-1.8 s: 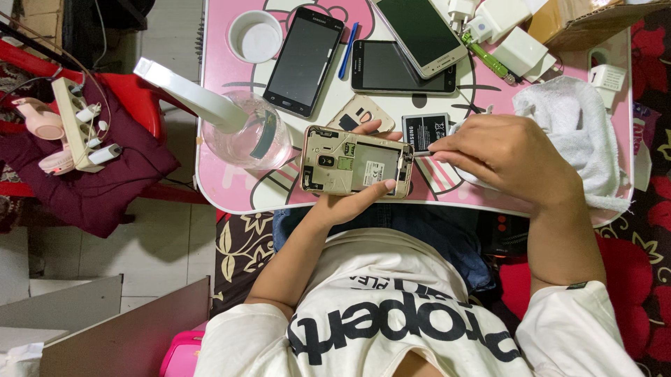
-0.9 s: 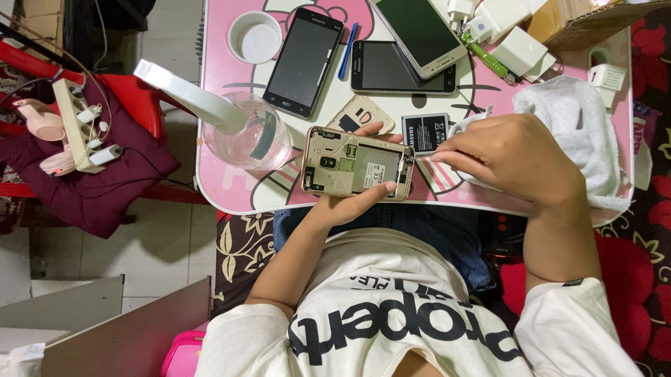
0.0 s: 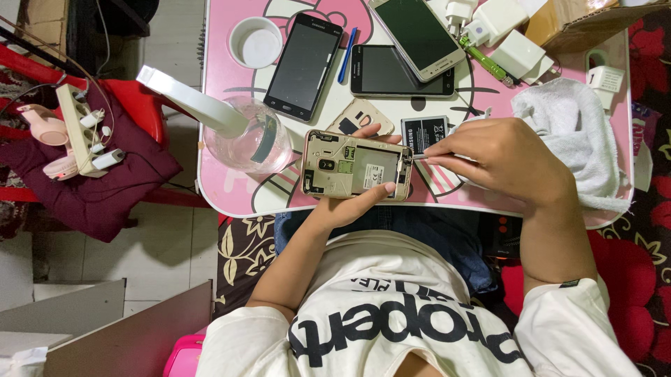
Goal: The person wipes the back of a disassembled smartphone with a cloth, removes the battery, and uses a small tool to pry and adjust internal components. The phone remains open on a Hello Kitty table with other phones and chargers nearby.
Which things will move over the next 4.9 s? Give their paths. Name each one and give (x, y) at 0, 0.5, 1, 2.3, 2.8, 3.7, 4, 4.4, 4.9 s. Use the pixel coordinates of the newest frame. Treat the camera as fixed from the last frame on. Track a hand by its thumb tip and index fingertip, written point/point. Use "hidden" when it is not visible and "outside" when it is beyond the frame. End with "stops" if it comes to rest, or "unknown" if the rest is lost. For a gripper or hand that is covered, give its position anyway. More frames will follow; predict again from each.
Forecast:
small black-handled metal tool: (430, 156) (429, 157) (430, 157) (440, 157) (445, 152) (441, 152) (440, 152) (430, 156) (430, 155)

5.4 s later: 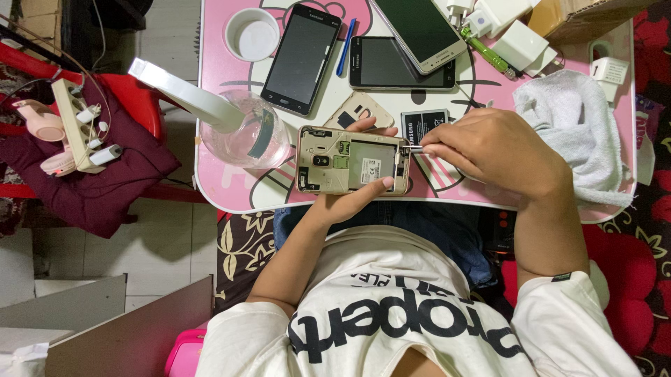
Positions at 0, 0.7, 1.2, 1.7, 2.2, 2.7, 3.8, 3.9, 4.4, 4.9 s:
gold smartphone with open back: (353, 161) (355, 162) (351, 161) (347, 158) (334, 159) (343, 170) (343, 154) stops
small black-handled metal tool: (426, 148) (416, 149) (410, 161) (424, 150) (419, 144) (401, 147) (409, 158) (426, 149) (438, 144) (412, 167)
left hand: (389, 180)/(373, 122) (389, 184)/(376, 125) (374, 188)/(377, 136) (372, 180)/(370, 125) (370, 162)/(345, 115) (375, 173)/(359, 123) (373, 170)/(367, 115) (364, 171)/(363, 116) stops
right hand: (428, 155)/(431, 144) (417, 156)/(421, 149) (414, 170)/(414, 160) (415, 153)/(414, 148) (411, 145)/(413, 137) (394, 146)/(397, 139) (403, 165)/(406, 155) (415, 156)/(417, 143) (427, 159)/(417, 137) (399, 170)/(397, 160)

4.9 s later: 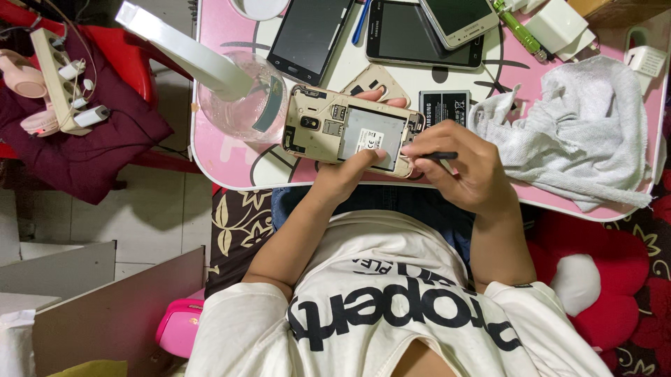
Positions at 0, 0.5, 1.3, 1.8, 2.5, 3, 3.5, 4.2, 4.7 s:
small black-handled metal tool: (432, 156) (411, 154) (414, 151) (412, 147) (423, 147) (419, 147) (420, 151) (426, 148) (422, 129)
right hand: (418, 158)/(415, 147) (404, 158)/(407, 137) (409, 152)/(410, 143) (403, 151)/(404, 139) (412, 153)/(417, 139) (407, 153)/(413, 140) (409, 154)/(409, 138) (411, 149)/(421, 139) (424, 132)/(430, 109)

